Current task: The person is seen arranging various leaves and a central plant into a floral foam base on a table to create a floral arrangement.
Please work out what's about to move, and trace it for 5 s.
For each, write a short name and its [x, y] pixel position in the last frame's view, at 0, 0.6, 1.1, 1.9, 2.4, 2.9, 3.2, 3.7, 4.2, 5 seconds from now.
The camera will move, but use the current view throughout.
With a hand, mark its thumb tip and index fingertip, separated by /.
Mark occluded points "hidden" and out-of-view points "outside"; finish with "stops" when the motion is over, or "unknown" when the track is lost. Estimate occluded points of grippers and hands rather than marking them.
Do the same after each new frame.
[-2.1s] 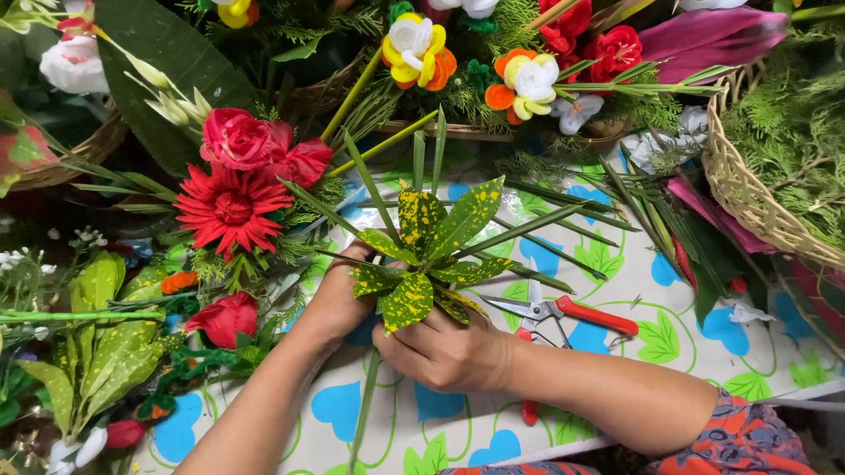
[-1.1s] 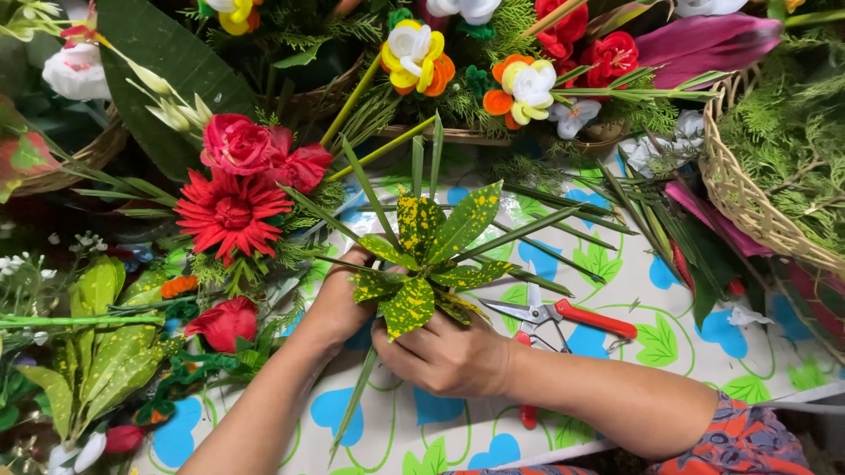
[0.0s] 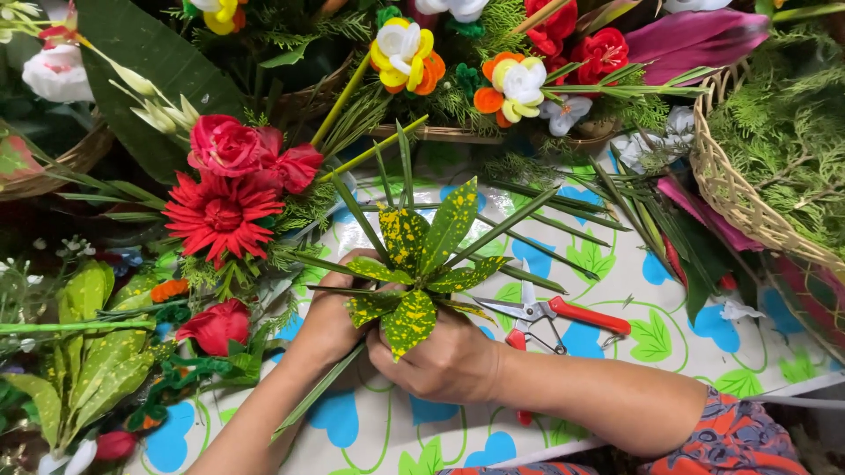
short narrow green leaf strip: [568, 228] [568, 228] [568, 228] [568, 228] [568, 228] [568, 228] [568, 228] [568, 228] [574, 223] [515, 244]
left hand: [399, 286]/[388, 273] [419, 300]/[405, 261] [411, 296]/[404, 262] [405, 282]/[409, 267] [400, 281]/[401, 255] [405, 288]/[400, 253] [405, 290]/[404, 255] [396, 294]/[400, 271] [399, 286]/[410, 258] [401, 287]/[405, 274]
right hand: [383, 349]/[370, 331] [402, 368]/[380, 348] [404, 368]/[380, 350] [410, 359]/[385, 343] [399, 363]/[396, 351] [581, 212]/[569, 217] [577, 194]/[580, 188] [565, 235]/[572, 233] [566, 211]/[565, 167] [493, 248]/[490, 240]

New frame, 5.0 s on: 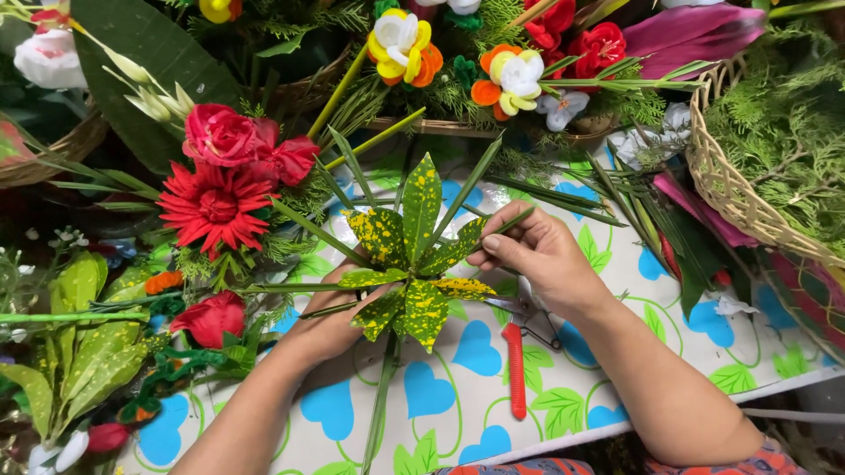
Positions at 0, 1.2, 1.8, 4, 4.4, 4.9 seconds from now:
left hand: [393, 279]/[398, 267] [397, 276]/[405, 289] [404, 282]/[407, 263] [410, 281]/[387, 232] [410, 283]/[399, 247] [408, 282]/[391, 249]
right hand: [486, 241]/[483, 234] [478, 252]/[480, 247] [475, 254]/[480, 250] [755, 231]/[772, 222] [590, 230]/[593, 220] [537, 200]/[534, 195]

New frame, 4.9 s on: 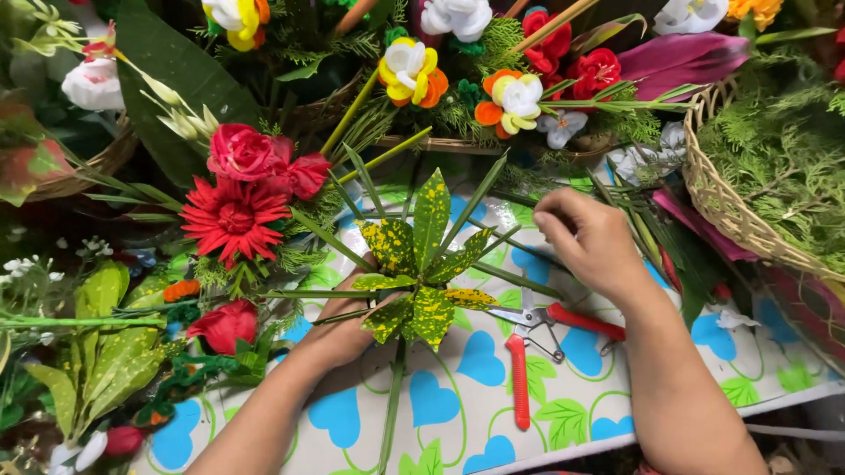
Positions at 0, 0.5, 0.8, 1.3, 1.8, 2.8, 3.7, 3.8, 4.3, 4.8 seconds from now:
short narrow green leaf strip: [496, 243] [497, 241] [499, 239] [497, 236] [498, 235] [495, 229] [495, 229] [495, 230] [487, 235] [490, 221]
long narrow green leaf strip: [520, 280] [520, 280] [497, 252] [530, 188] [608, 195] [578, 221] [603, 196] [596, 192] [554, 206] [599, 193]
left hand: [416, 293]/[400, 261] [406, 310]/[407, 263] [397, 300]/[393, 255] [409, 295]/[418, 278] [412, 291]/[429, 283] [404, 300]/[398, 245] [417, 287]/[401, 250] [418, 286]/[401, 253] [418, 281]/[405, 260] [419, 285]/[410, 278]
right hand: [540, 215]/[537, 211] [516, 274]/[519, 266] [530, 252]/[536, 246] [555, 236]/[568, 235] [558, 215]/[556, 211] [517, 232]/[512, 228] [519, 236]/[510, 236] [520, 238]/[508, 239] [478, 271]/[470, 288] [507, 247]/[491, 256]

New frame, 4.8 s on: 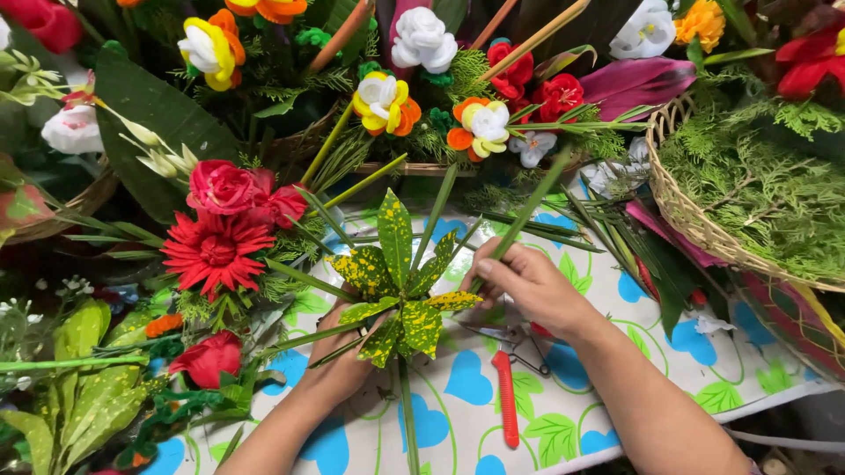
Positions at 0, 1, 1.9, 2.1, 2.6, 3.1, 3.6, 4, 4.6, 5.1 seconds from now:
short narrow green leaf strip: [465, 239] [464, 238] [452, 228] [452, 227] stops
long narrow green leaf strip: [520, 220] [569, 221] [560, 213] [538, 221] [536, 237] [536, 233] [520, 246] [522, 249] [513, 252] [509, 255]
left hand: [398, 306]/[390, 298] [390, 308]/[393, 322] [388, 324]/[400, 306] [375, 326]/[395, 304] [373, 326]/[392, 302] [385, 319]/[396, 309] [388, 326]/[396, 300] [386, 332]/[397, 299] [383, 327]/[393, 298] [381, 331]/[387, 300]
right hand: [481, 264]/[467, 273] [515, 242]/[511, 243] [509, 250]/[507, 252] [492, 258]/[490, 263] [478, 266]/[471, 271] [478, 264]/[478, 264] [462, 285]/[456, 283] [459, 284]/[453, 280] [451, 289]/[447, 282] [436, 295]/[434, 288]

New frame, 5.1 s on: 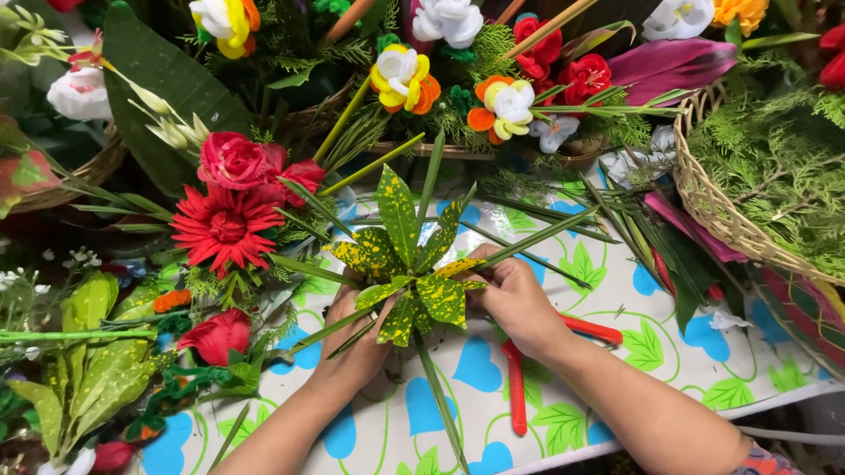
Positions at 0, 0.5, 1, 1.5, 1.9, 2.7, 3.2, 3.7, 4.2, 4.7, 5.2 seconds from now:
long narrow green leaf strip: [527, 241] [523, 235] [523, 234] [522, 234] [523, 235] [543, 225] [544, 224] [553, 220] [553, 220] [537, 228] [523, 235]
left hand: [389, 315]/[397, 284] [393, 308]/[391, 282] [396, 308]/[403, 273] [395, 299]/[393, 280] [396, 302]/[393, 281] [399, 309]/[394, 283] [401, 313]/[396, 284] [404, 316]/[398, 285] [405, 321]/[400, 287] [385, 321]/[402, 286] [383, 326]/[401, 288]
right hand: [449, 279]/[447, 273] [454, 281]/[450, 272] [458, 297]/[444, 268] [543, 235]/[539, 224] [489, 274]/[481, 240] [523, 230]/[512, 235] [505, 241]/[500, 241] [509, 239]/[498, 238] [508, 239]/[499, 241] [490, 249]/[485, 250] [470, 267]/[471, 257]

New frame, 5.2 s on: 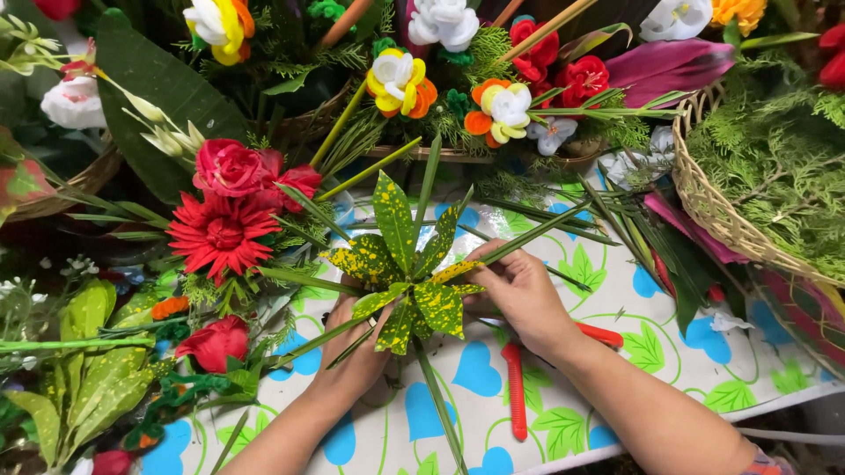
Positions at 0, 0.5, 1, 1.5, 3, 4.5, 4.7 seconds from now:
long narrow green leaf strip: [522, 239] [519, 240] [515, 227] stops
red gerbera and rose bouquet: [231, 208] [231, 208] [231, 208] [231, 208] [231, 208] [214, 243] [220, 252]
left hand: [382, 331]/[400, 293] [394, 302]/[401, 318] [381, 324]/[402, 290] [393, 307]/[388, 330] [391, 350]/[366, 300] [292, 301]/[295, 301] [306, 315]/[305, 299]
right hand: [468, 271]/[469, 262] [456, 287]/[452, 282] [482, 280]/[462, 258] [481, 308]/[441, 281] [446, 312]/[443, 279] [449, 307]/[450, 288] [448, 311]/[443, 286]

